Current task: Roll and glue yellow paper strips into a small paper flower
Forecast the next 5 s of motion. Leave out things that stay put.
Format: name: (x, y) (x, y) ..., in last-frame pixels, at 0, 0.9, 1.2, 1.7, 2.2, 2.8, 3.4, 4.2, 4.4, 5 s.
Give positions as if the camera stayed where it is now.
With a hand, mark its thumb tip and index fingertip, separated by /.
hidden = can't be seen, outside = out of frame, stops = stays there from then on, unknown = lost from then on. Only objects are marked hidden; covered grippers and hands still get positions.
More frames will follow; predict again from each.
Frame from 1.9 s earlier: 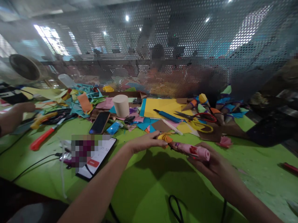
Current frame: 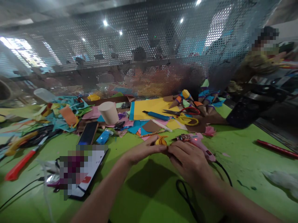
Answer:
rolled yellow paper flower: (161, 143) (163, 146) (163, 147) (163, 147) (164, 146) (163, 146) (164, 146) (165, 150) stops
left hand: (167, 147)/(170, 140) (166, 151)/(172, 141) (168, 152)/(173, 145) (169, 153)/(168, 148) (169, 152)/(170, 147) (168, 151)/(173, 146) (167, 150)/(171, 148) (167, 151)/(167, 156) (168, 151)/(169, 156) (169, 152)/(170, 157)
right hand: (171, 151)/(166, 153) (179, 155)/(169, 154) (179, 155)/(168, 155) (178, 156)/(169, 156) (174, 153)/(171, 155) (174, 151)/(172, 153) (178, 153)/(173, 153) (174, 156)/(169, 158) (175, 157)/(170, 159) (176, 155)/(172, 158)

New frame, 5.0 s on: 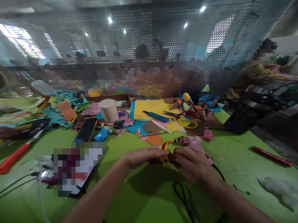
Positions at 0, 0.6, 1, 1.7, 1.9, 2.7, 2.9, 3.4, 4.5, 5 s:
rolled yellow paper flower: (165, 151) (163, 147) (162, 145) (164, 146) (161, 141) (168, 145) (168, 145) (162, 138) (168, 142) (168, 140)
left hand: (169, 153)/(169, 158) (165, 148)/(166, 152) (167, 150)/(169, 141) (168, 150)/(168, 147) (165, 142)/(164, 144) (176, 152)/(173, 145) (176, 150)/(174, 142) (167, 138)/(167, 138) (174, 155)/(172, 143) (173, 150)/(172, 140)
right hand: (176, 156)/(171, 159) (173, 158)/(170, 153) (177, 148)/(175, 146) (176, 151)/(173, 150) (176, 151)/(173, 150) (175, 152)/(174, 155) (175, 150)/(173, 153) (177, 148)/(172, 147) (178, 148)/(175, 148) (177, 147)/(175, 147)

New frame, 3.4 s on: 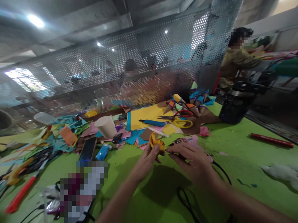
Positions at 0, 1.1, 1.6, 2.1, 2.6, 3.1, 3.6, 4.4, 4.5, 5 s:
rolled yellow paper flower: (157, 145) (163, 148) (164, 146) (165, 146) (165, 146) (164, 146) (161, 144) (164, 147) stops
left hand: (159, 144)/(163, 143) (171, 160)/(169, 147) (170, 155)/(168, 145) (170, 154)/(166, 150) (170, 158)/(169, 148) (170, 157)/(168, 146) unknown
right hand: (171, 152)/(167, 152) (173, 152)/(170, 153) (172, 152)/(171, 152) (173, 152)/(172, 155) (174, 150)/(169, 151) (173, 153)/(168, 154) (172, 154)/(164, 154) (172, 153)/(167, 152) (171, 153)/(168, 154) (174, 153)/(171, 156)

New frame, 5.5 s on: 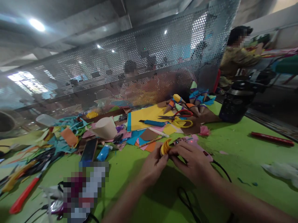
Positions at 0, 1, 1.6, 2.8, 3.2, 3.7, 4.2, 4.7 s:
rolled yellow paper flower: (166, 148) (167, 151) (169, 153) (168, 151) (168, 151) (169, 152) stops
left hand: (167, 153)/(170, 149) (170, 156)/(167, 153) (173, 159)/(167, 153) (167, 154)/(168, 154) (166, 154)/(168, 154) (169, 156)/(169, 157) (168, 157)/(168, 156) (170, 158)/(169, 156)
right hand: (172, 153)/(170, 156) (178, 150)/(174, 149) (173, 152)/(171, 152) (172, 152)/(167, 150) (172, 152)/(167, 148) (173, 153)/(169, 150) (174, 153)/(166, 148) (175, 153)/(169, 149)

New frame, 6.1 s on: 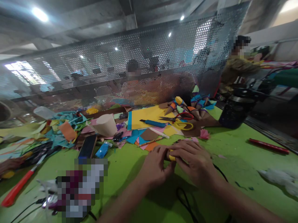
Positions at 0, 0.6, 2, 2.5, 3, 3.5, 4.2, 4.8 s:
rolled yellow paper flower: (171, 156) (170, 157) (164, 146) (165, 147) (165, 147) (167, 148) (170, 154) (170, 155)
left hand: (176, 161)/(174, 153) (175, 161)/(174, 154) (167, 150)/(169, 143) (166, 150)/(169, 141) (166, 150)/(169, 143) (169, 152)/(172, 143) (174, 160)/(172, 153) (174, 159)/(175, 151)

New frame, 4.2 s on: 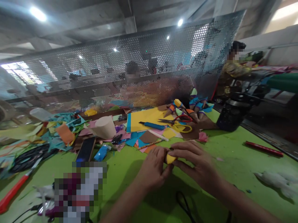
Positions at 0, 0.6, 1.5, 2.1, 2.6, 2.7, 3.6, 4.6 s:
rolled yellow paper flower: (170, 158) (170, 158) (163, 147) stops
left hand: (174, 163)/(172, 157) (174, 162)/(174, 154) (163, 149)/(164, 142) stops

